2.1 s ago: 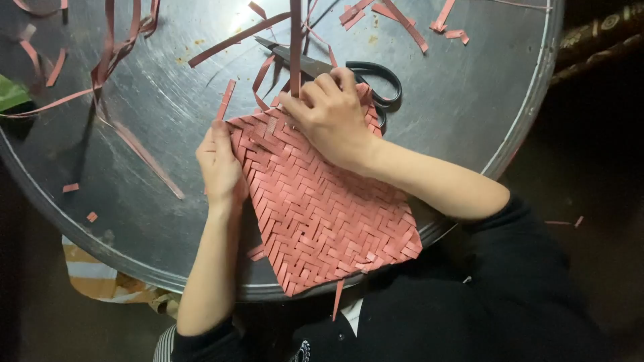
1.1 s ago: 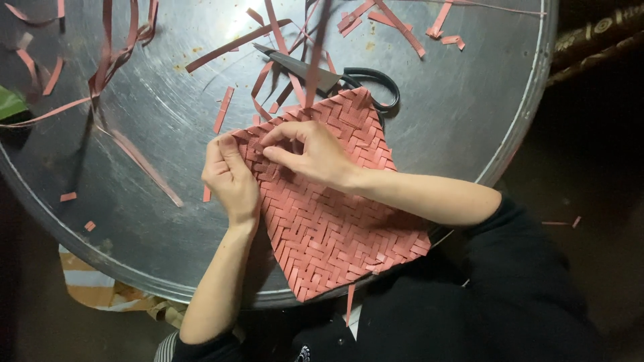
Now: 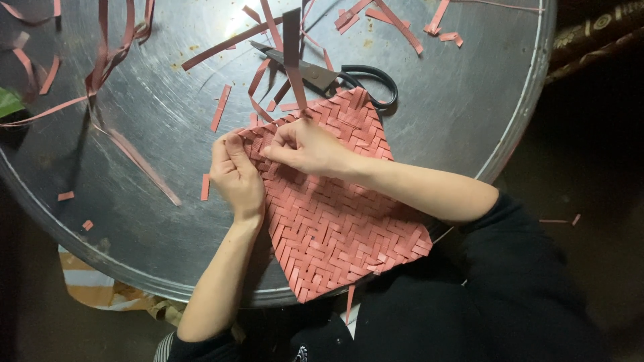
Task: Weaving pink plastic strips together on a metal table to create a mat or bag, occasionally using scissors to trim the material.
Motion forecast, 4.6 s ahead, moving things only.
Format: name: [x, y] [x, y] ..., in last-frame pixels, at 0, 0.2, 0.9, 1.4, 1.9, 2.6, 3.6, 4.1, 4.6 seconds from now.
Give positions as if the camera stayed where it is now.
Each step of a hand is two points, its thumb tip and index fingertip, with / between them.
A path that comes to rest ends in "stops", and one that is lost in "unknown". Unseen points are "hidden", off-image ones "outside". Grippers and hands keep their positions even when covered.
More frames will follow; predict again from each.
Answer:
pink woven mat: [330, 199] [332, 200] [333, 200] [332, 199] [321, 190] [186, 102] outside stops
black-handled scissors: [332, 78] [332, 78] [332, 78] [332, 78] [332, 78] [331, 82] outside [329, 36] [269, 7]
pink strip with bent tip: [293, 65] [299, 75] [305, 61] [372, 37] [377, 25] [368, 35] outside outside outside
long crinkled pink strip: [107, 129] [107, 129] [107, 129] [107, 129] [107, 129] [107, 129] [107, 129] [83, 139] [154, 55]
left hand: [228, 135]/[243, 131] [232, 135]/[247, 131] [231, 136]/[249, 133] [229, 131]/[249, 128] [231, 131]/[228, 127] [85, 168]/[93, 158] [107, 142]/[75, 147] [81, 142]/[80, 136] [159, 68]/[161, 62]
right hand: [267, 153]/[275, 159] [271, 151]/[278, 157] [274, 151]/[281, 141] [315, 82]/[321, 87] [351, 63]/[365, 66] [352, 109]/[367, 80] [429, 21]/outside [349, 71]/[351, 32] [289, 41]/[296, 7]

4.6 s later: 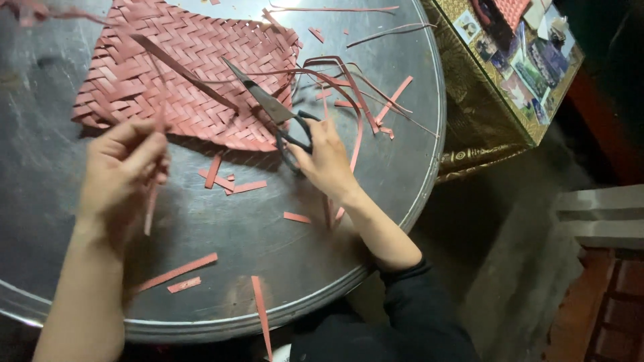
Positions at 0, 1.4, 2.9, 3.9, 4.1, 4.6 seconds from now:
pink strip with bent tip: [347, 96] [370, 118] stops
long crinkled pink strip: [160, 121] [298, 116] [225, 184] [229, 185] [232, 193] [217, 185]
left hand: [168, 138]/[171, 133] [160, 138]/[173, 150] [173, 147]/[184, 138] [204, 165]/[181, 129] [168, 166]/[162, 154] [145, 179]/[154, 171]
right hand: [288, 144]/[298, 120] [477, 104]/[471, 108] [285, 216]/[288, 217] [271, 220]/[251, 208] [284, 211]/[269, 199] [306, 182]/[288, 180]

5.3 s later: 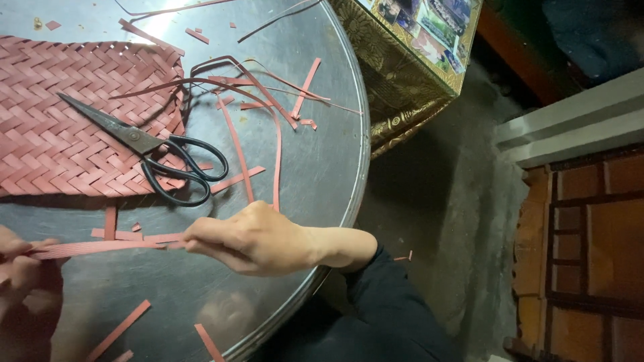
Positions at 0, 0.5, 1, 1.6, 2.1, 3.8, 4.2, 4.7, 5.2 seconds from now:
pink strip with bent tip: [275, 118] [275, 118] [275, 118] [275, 118] [257, 112] [249, 110] [282, 120] [325, 191] [220, 341]
long crinkled pink strip: [106, 246] [90, 250] [91, 285] [75, 244] [53, 277] [47, 241] [109, 198] [80, 214] outside
pink strip with middle kink: [236, 143] [236, 143] [236, 143] [236, 143] [236, 143] [237, 179] [287, 172] [298, 238] [152, 331]
left hand: [45, 244]/[27, 254] [41, 252]/[34, 254] [4, 257]/[19, 246] [50, 216]/[40, 191] [17, 218]/[36, 196] [66, 224]/[59, 210] [155, 201]/[144, 216] [135, 215]/[131, 202] [199, 349]/[205, 321]
right hand: [193, 249]/[185, 242] [191, 244]/[159, 249] [211, 280]/[148, 300] [246, 148]/[272, 158] [244, 139]/[263, 128] [254, 120]/[262, 134] [279, 99]/[278, 108] [340, 166]/[330, 160] [208, 342]/[196, 354]

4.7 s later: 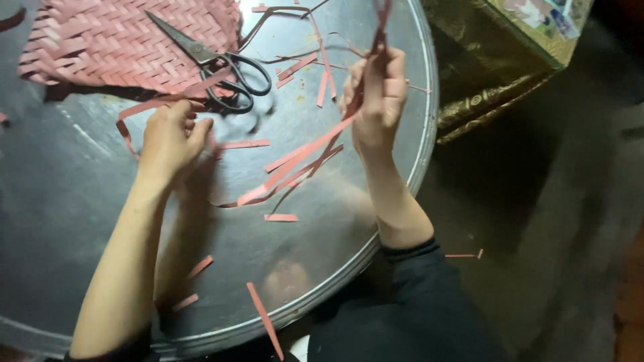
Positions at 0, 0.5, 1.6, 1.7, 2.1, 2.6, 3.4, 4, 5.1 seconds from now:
pink strip with bent tip: [362, 101] [248, 218] [231, 213] [230, 214] [234, 212] [234, 210] [234, 218] [240, 209] [217, 222]
long crinkled pink strip: [166, 103] [153, 178] stops
pink strip with middle kink: [327, 139] [196, 189] [188, 177] [188, 177] [189, 176] [189, 175] [184, 182] [190, 195] [197, 201]
left hand: [208, 122]/[207, 113] [230, 217]/[239, 199] [248, 236]/[210, 176] [250, 237]/[216, 178] [240, 224]/[224, 179] [235, 210]/[230, 192] [233, 213]/[221, 195] [224, 224]/[178, 193] [237, 244]/[198, 194]
right hand: [374, 61]/[366, 59] [238, 214]/[228, 222] [224, 202]/[228, 224] [222, 203]/[230, 226] [234, 206]/[235, 221] [234, 211]/[239, 220] [232, 221]/[236, 224] [237, 208]/[234, 200] [237, 244]/[216, 216]

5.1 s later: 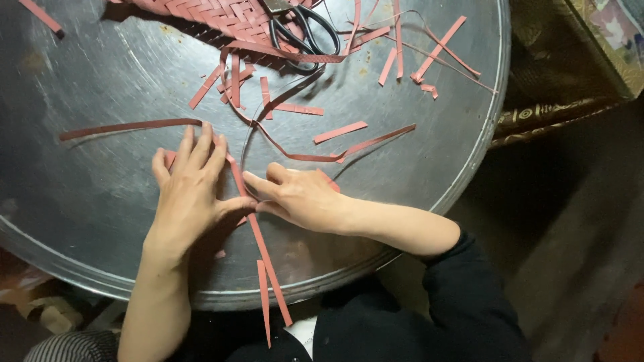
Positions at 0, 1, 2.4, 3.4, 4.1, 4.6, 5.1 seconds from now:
pink strip with bent tip: [245, 179] [257, 172] [256, 178] [248, 173] [247, 173] [248, 166] [250, 161]
long crinkled pink strip: [252, 122] [252, 122] [292, 127] [259, 120] [469, 9] [457, 80] [428, 15]
pink strip with middle kink: [223, 151] [221, 129] [216, 128] [210, 128] [206, 127] [209, 123] [210, 119]
left hand: [259, 207]/[223, 143] [261, 208]/[232, 146] [257, 199]/[255, 173] [270, 205]/[249, 173] [269, 208]/[243, 174] [271, 207]/[245, 168] [270, 206]/[248, 164]
right hand: [259, 207]/[243, 172] [262, 203]/[261, 165] [290, 154]/[290, 150] [351, 124]/[343, 126] [463, 43]/[466, 28] [403, 57]/[399, 64] [423, 55]/[415, 40]

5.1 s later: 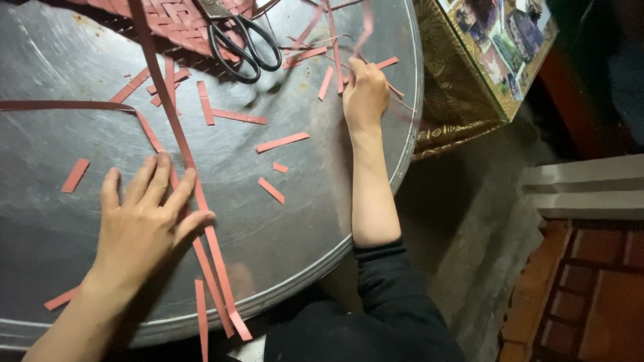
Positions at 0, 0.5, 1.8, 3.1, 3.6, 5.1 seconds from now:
pink strip with bent tip: [191, 169] [190, 170] [187, 173] [188, 178] [196, 175] [218, 179]
long crinkled pink strip: [364, 40] [391, 64] stops
pink strip with middle kink: [144, 123] [141, 123] [136, 131] [140, 134] [144, 136] [167, 139]
long pink strip: [330, 15] [330, 15] [520, 58] [138, 181] [96, 194] [111, 202]
left hand: [214, 217]/[189, 173] [215, 217]/[190, 172] [214, 219]/[189, 176] [218, 216]/[181, 184] [203, 211]/[175, 187] [202, 205]/[202, 185]
right hand: [358, 76]/[351, 62] [350, 73]/[345, 55] [474, 104]/[502, 85] [269, 165]/[257, 179] [286, 166]/[268, 176] [205, 200]/[218, 177]

